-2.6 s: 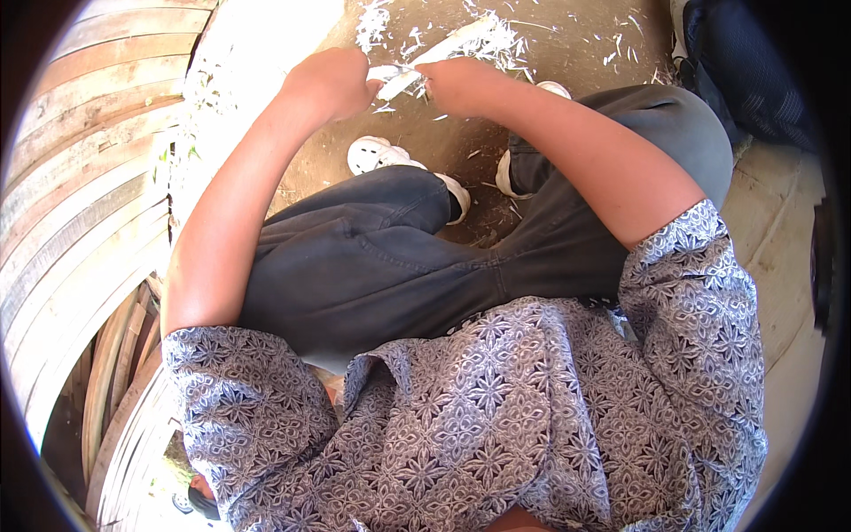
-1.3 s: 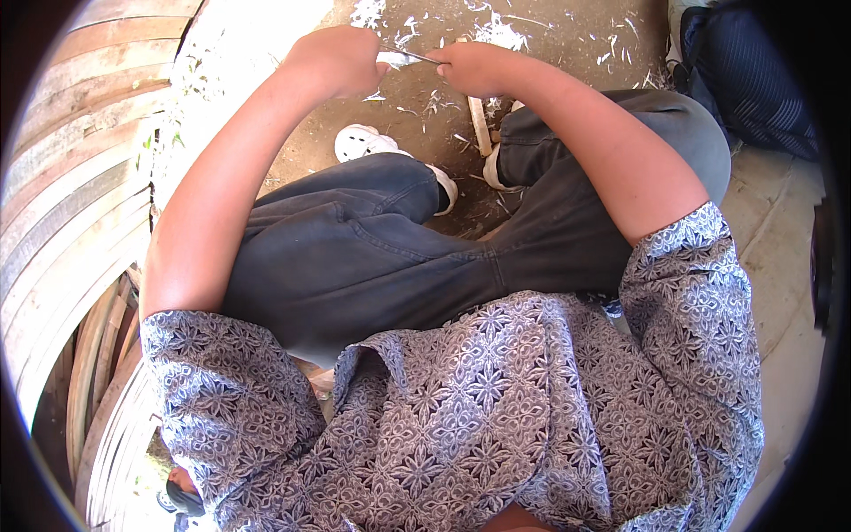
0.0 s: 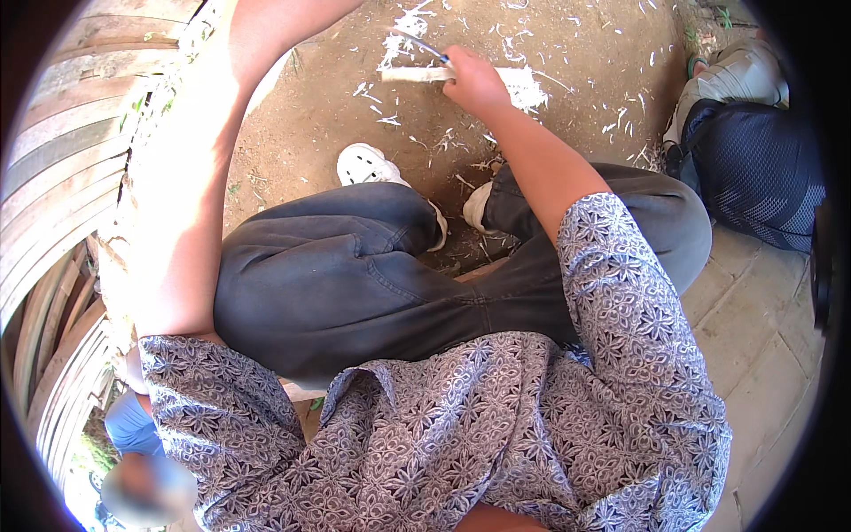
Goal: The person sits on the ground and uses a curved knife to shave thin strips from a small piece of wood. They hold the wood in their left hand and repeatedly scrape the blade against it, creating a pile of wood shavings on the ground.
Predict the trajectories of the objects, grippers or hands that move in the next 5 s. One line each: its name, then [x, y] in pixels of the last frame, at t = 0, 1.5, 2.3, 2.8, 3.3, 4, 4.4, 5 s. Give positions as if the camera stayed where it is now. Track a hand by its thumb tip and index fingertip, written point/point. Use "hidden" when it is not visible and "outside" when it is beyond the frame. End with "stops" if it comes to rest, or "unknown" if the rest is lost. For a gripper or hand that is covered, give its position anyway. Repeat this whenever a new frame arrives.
curved knife: [436, 53] [521, 44] [512, 48] [511, 50] [492, 39] [449, 91] [446, 85] [455, 87]
pale piece of wood: [436, 74] [456, 81] [459, 79] [458, 81] [457, 79] [458, 79] [455, 78] [467, 81]
left hand: outside [415, 87]/[388, 77] [414, 91]/[392, 76] [411, 89]/[383, 80] [407, 98]/[381, 91] [411, 96]/[389, 88] [404, 93]/[383, 84] [421, 97]/[401, 87]
right hand: [451, 83]/[450, 66] [528, 65]/[528, 69] [519, 70]/[524, 76] [517, 70]/[523, 77] [500, 59]/[496, 47] [459, 120]/[455, 101] [456, 107]/[450, 92] [468, 120]/[462, 102]

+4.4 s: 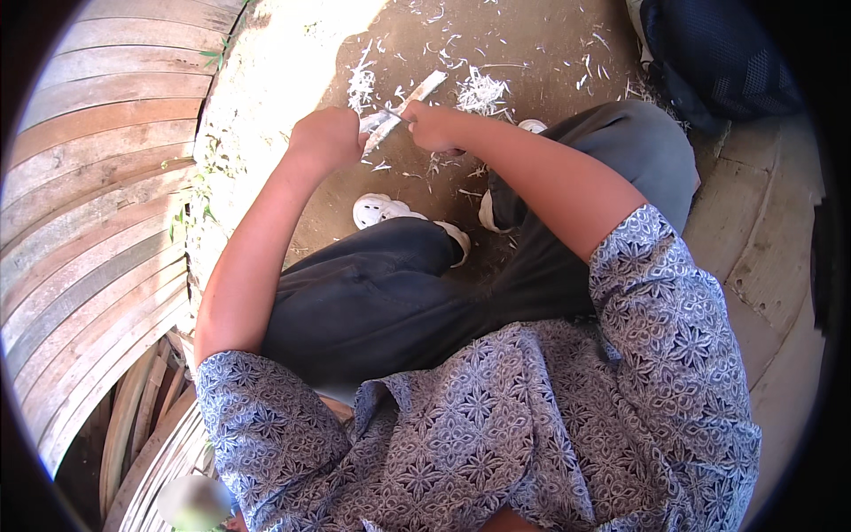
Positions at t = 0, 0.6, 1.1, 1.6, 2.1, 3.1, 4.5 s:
right hand: [417, 132]/[411, 120] [436, 137]/[427, 123] [429, 141]/[418, 126] [420, 132]/[416, 119] stops

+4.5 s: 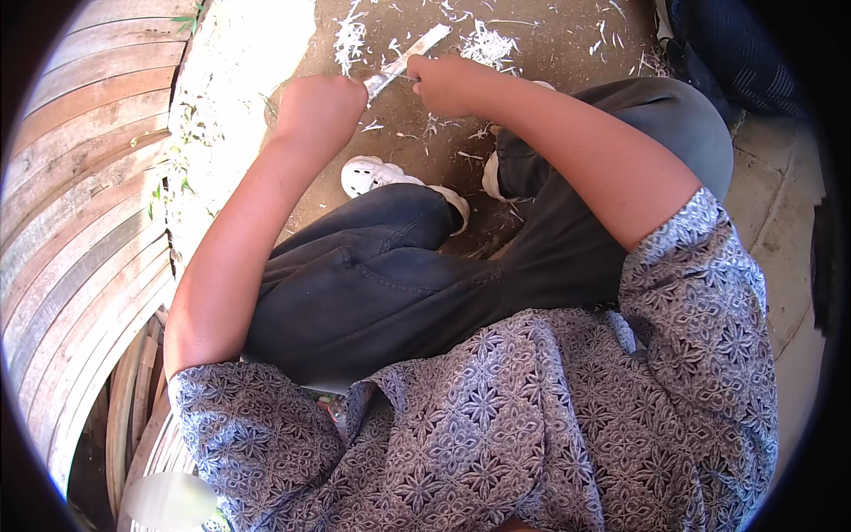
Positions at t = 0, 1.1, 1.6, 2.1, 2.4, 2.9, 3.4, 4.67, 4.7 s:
pale piece of wood: [400, 64] [399, 62] [400, 69] [396, 69] [393, 67] [387, 75] [385, 72] [392, 70] [393, 69]
left hand: [338, 107]/[339, 107] [363, 96]/[336, 105] [357, 95]/[332, 103] [356, 87]/[326, 101] [348, 86]/[324, 98] [353, 86]/[339, 76] [350, 93]/[337, 78] [354, 98]/[339, 85] [354, 98]/[339, 85]

